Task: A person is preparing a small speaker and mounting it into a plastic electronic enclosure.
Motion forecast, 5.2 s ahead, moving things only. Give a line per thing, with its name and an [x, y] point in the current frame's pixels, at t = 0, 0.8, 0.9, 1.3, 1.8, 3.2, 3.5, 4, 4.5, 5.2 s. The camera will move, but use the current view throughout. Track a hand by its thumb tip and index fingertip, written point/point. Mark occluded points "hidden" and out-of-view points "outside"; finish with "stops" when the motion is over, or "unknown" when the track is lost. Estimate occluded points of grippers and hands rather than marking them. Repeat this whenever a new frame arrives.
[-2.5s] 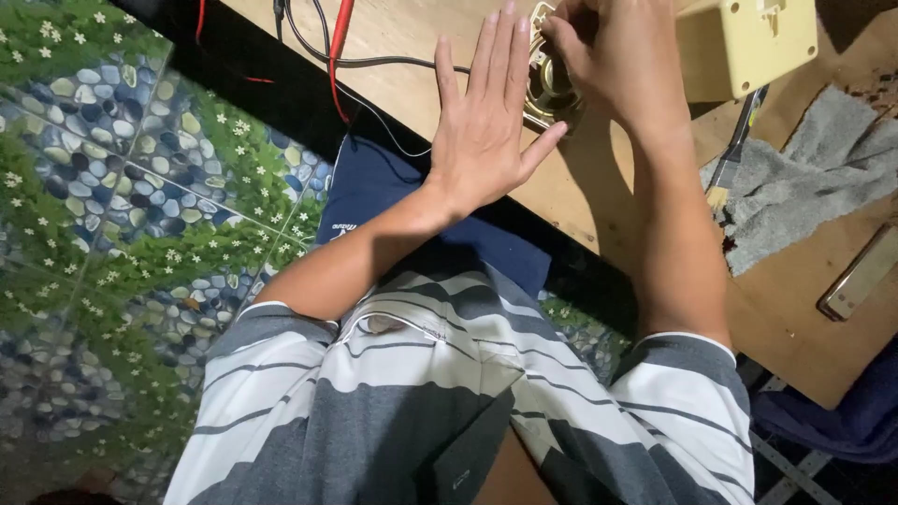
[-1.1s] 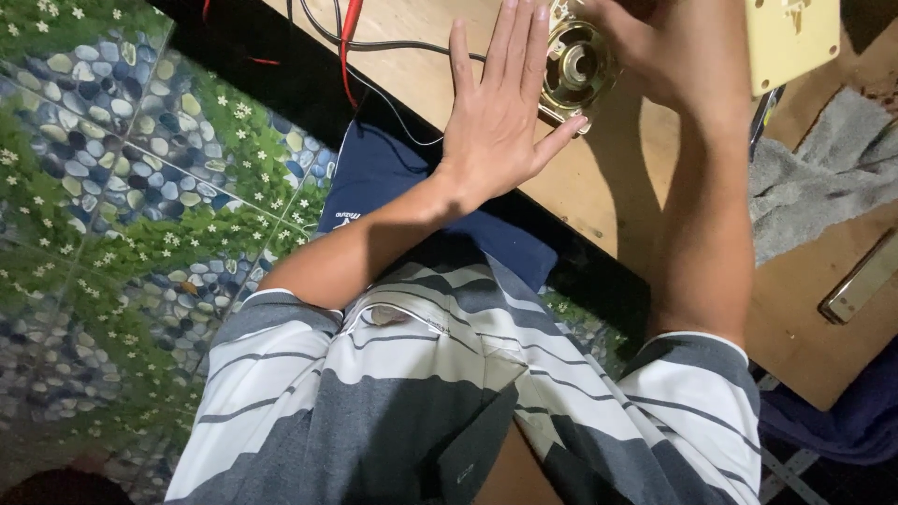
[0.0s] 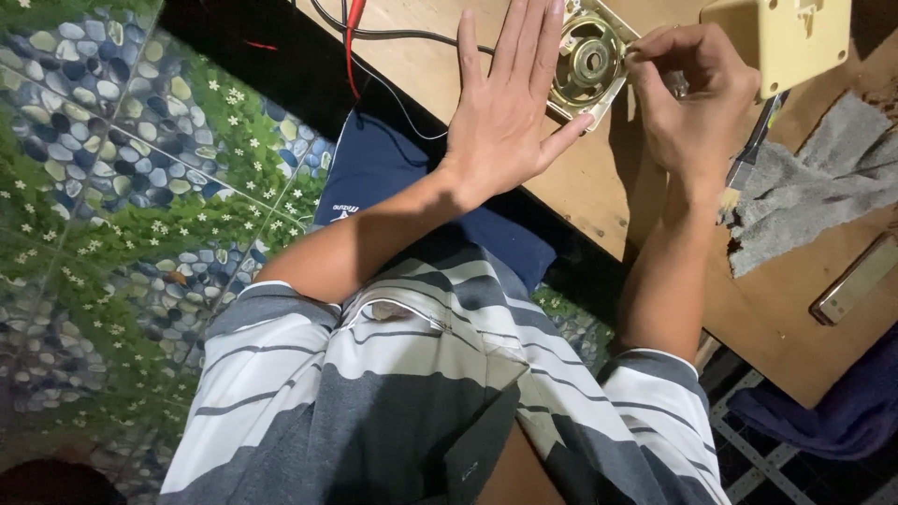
speaker in cream plastic panel: [589, 62] [588, 59] [588, 58] [589, 58] [588, 61] [590, 62] [591, 62] [590, 58] [605, 39] [627, 66]
clear-handled screwdriver: [678, 84] [678, 84] [678, 84] [678, 84] [678, 84] [715, 74] [713, 74] [717, 69] [831, 28] outside
small screw: [629, 52] [624, 51] [623, 50] [622, 49] [630, 53] [630, 53] [630, 53] [630, 53] [668, 26] [701, 69]
left hand: [594, 108]/[549, 4] [594, 106]/[547, 2] [594, 106]/[548, 5] [596, 107]/[550, 2] [593, 107]/[551, 5] [594, 110]/[552, 3] [595, 110]/[551, 6] [594, 108]/[550, 2] [600, 95]/outside [633, 111]/outside
right hand: [635, 57]/[648, 45] [628, 58]/[644, 47] [627, 60]/[643, 43] [628, 61]/[634, 40] [681, 26]/[701, 5] [702, 73]/[795, 63] [696, 70]/[785, 63] [694, 62]/[782, 57] [715, 26]/outside [757, 22]/outside

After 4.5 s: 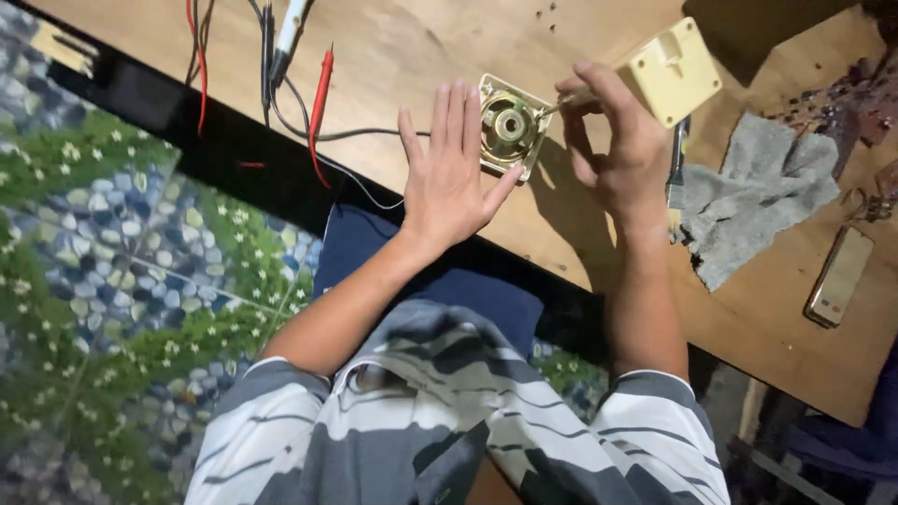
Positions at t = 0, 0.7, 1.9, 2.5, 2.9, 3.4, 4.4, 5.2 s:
speaker in cream plastic panel: [508, 129] [523, 143] [532, 122] [531, 114] [529, 110] [526, 104] [527, 96] [528, 96]
clear-handled screwdriver: [572, 100] [612, 117] [626, 116] [620, 75] [617, 91] [629, 82] stops
small screw: [543, 114] [567, 136] [580, 126] [573, 112] [572, 111] [569, 103] [572, 94] [571, 96]
left hand: [518, 167]/[466, 93] [538, 172]/[490, 84] [546, 153]/[504, 57] [543, 145]/[500, 50] [541, 141]/[498, 44] [539, 134]/[493, 38] [540, 126]/[496, 29] [540, 127]/[497, 28]
right hand: [571, 108]/[587, 64] [582, 102]/[622, 55] [598, 82]/[641, 40] [587, 66]/[616, 6] [590, 58]/[616, 25] [606, 44]/[653, 15] [602, 37]/[648, 13] [612, 36]/[651, 13]

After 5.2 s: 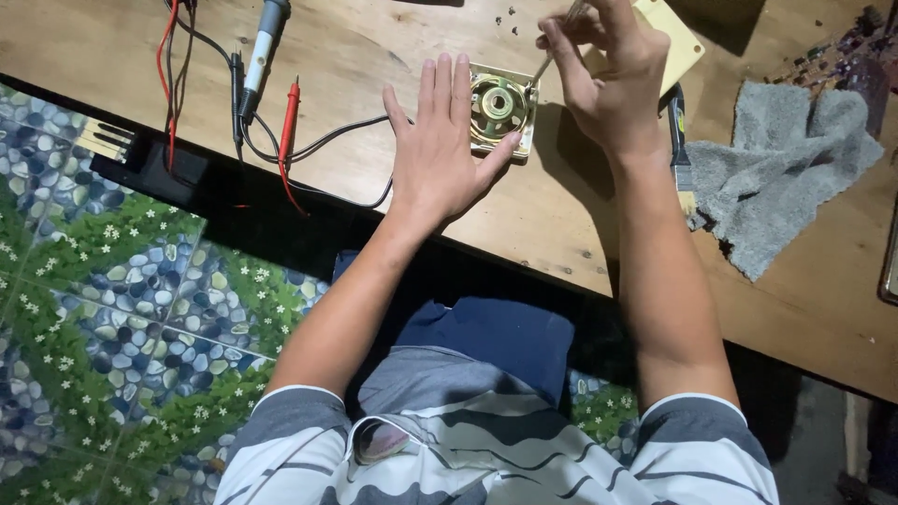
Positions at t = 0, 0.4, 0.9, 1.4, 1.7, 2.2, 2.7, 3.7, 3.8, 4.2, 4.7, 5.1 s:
clear-handled screwdriver: [558, 39] [552, 43] [554, 47] [543, 43] [541, 48] [538, 51] [545, 51] [533, 56] [532, 58] [538, 56] [555, 34] [539, 96]
right hand: [544, 21]/outside [541, 23]/[553, 1] [537, 18]/[557, 1] [544, 28]/[547, 7] [536, 24]/[542, 14] [538, 41]/[542, 14] [530, 31]/[552, 16] [537, 46]/[543, 26] [534, 45]/[543, 26] [534, 27]/[545, 17] [561, 54]/[550, 29] [527, 101]/[532, 89]

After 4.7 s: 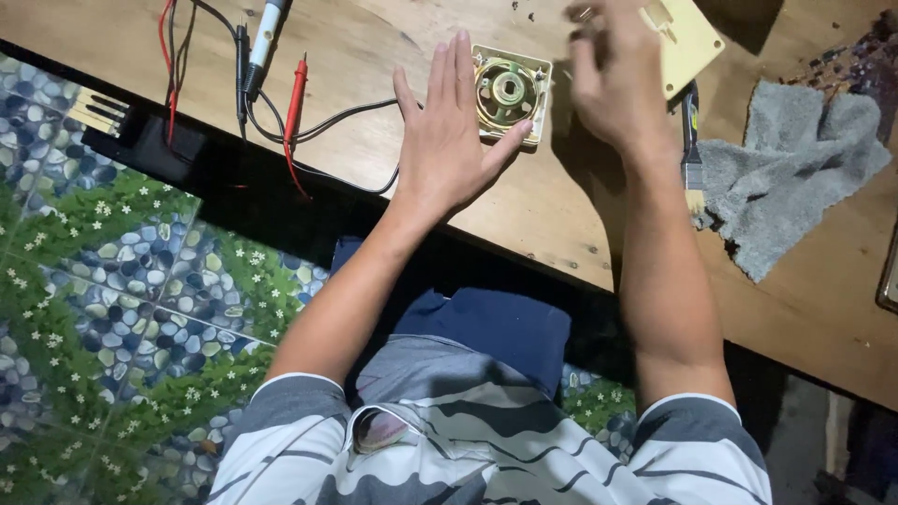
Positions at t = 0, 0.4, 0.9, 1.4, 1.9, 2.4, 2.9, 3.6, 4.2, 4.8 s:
clear-handled screwdriver: [585, 20] [559, 85] [533, 76] [539, 103] [545, 132] stops
left hand: [526, 123]/[456, 39] [516, 114]/[454, 51] [506, 114]/[458, 54] [486, 101]/[453, 50] [475, 102]/[455, 64] stops
right hand: [582, 40]/[573, 11] [541, 87]/[547, 75] [549, 63]/[556, 61] [512, 8]/[516, 3] [499, 58]/[495, 49] [497, 74]/[492, 62] [500, 69]/[494, 63] [498, 66]/[494, 59] [503, 66]/[504, 64] [508, 66]/[511, 62]

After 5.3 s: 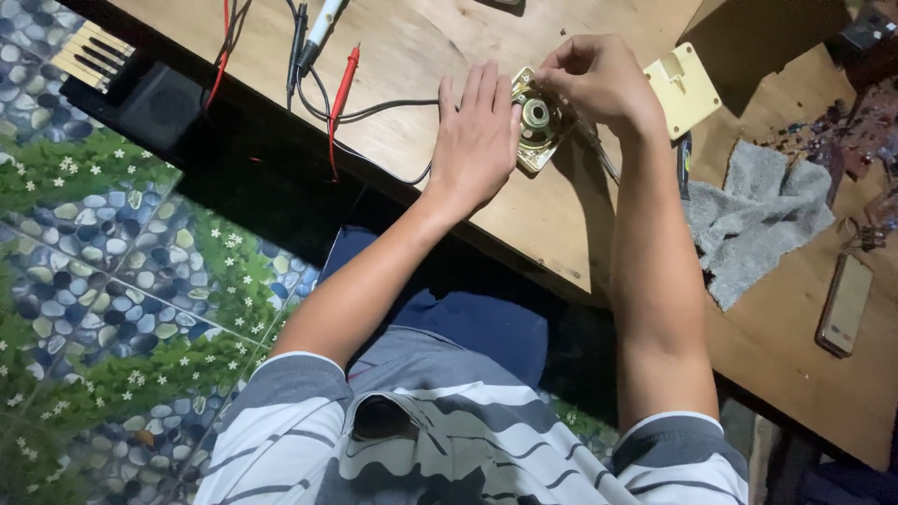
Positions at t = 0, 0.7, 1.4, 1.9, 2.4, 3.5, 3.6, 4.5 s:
clear-handled screwdriver: [595, 140] [579, 110] [583, 22] [579, 21] [574, 23] [562, 36] stops
right hand: [543, 77]/[545, 78] [589, 125]/[589, 114] [599, 15]/outside [583, 32]/outside [582, 36]/outside [579, 40]/outside [581, 43]/outside [576, 42]/[598, 7]

